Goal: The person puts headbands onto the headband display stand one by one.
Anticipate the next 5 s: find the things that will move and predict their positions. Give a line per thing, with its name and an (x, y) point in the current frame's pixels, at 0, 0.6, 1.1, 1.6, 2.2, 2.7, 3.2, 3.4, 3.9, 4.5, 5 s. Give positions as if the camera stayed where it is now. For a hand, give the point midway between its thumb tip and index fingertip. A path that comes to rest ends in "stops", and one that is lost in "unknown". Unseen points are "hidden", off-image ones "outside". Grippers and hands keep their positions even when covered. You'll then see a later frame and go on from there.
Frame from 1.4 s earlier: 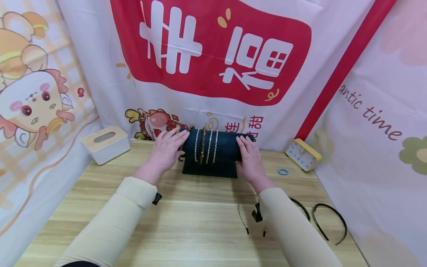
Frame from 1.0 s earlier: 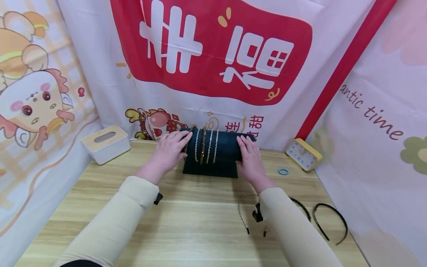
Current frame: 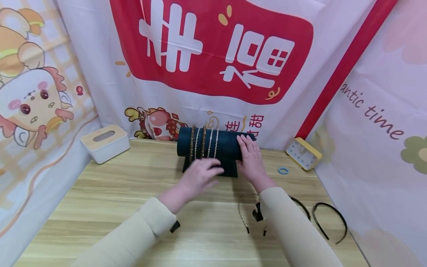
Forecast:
thin silver beaded headband: (248, 194) (247, 195) (238, 199) (211, 187) (178, 167) (158, 155) (165, 127) (168, 124) (180, 132) (185, 137) (185, 141)
left hand: (218, 176) (234, 204) (226, 201) (202, 191) (170, 176) (157, 156) (162, 131) (165, 127) (178, 129) (183, 135) (181, 136)

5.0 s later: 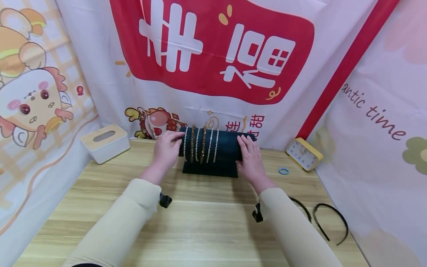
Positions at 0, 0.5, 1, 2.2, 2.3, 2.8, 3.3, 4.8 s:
dark brown beaded headband: (300, 203) (300, 203) (300, 203) (287, 197) (288, 197) (296, 192) (287, 165) (247, 144)
left hand: (181, 136) (184, 143) stops
right hand: (234, 148) (234, 148) (234, 148) (282, 195) (285, 198) (288, 186) (279, 155) (243, 137)

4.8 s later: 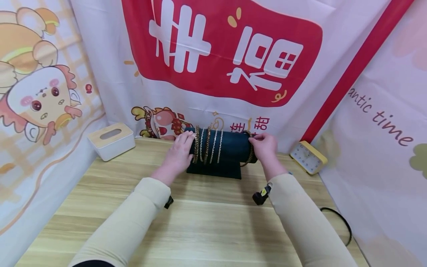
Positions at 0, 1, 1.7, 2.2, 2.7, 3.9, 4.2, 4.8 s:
dark brown beaded headband: (252, 146) (245, 143) (229, 142) (227, 146) stops
black rhinestone headband: (333, 211) (333, 211) (333, 211) (333, 211) (333, 211) (303, 178) (289, 165) (270, 150)
right hand: (248, 139) (240, 150) (222, 150) (230, 150) (318, 190) (294, 172) (281, 156) (263, 138)

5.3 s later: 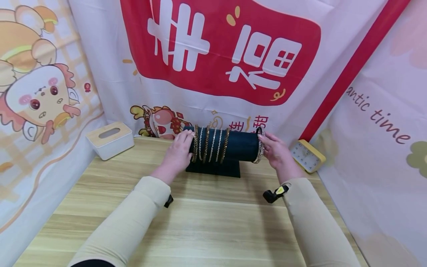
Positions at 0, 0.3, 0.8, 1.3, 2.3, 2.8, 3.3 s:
black rhinestone headband: (261, 144) (259, 143) (255, 143) (251, 143) (244, 142) (243, 146) (240, 147)
right hand: (257, 133) (256, 132) (251, 132) (244, 139) (237, 144) (237, 146) (234, 146)

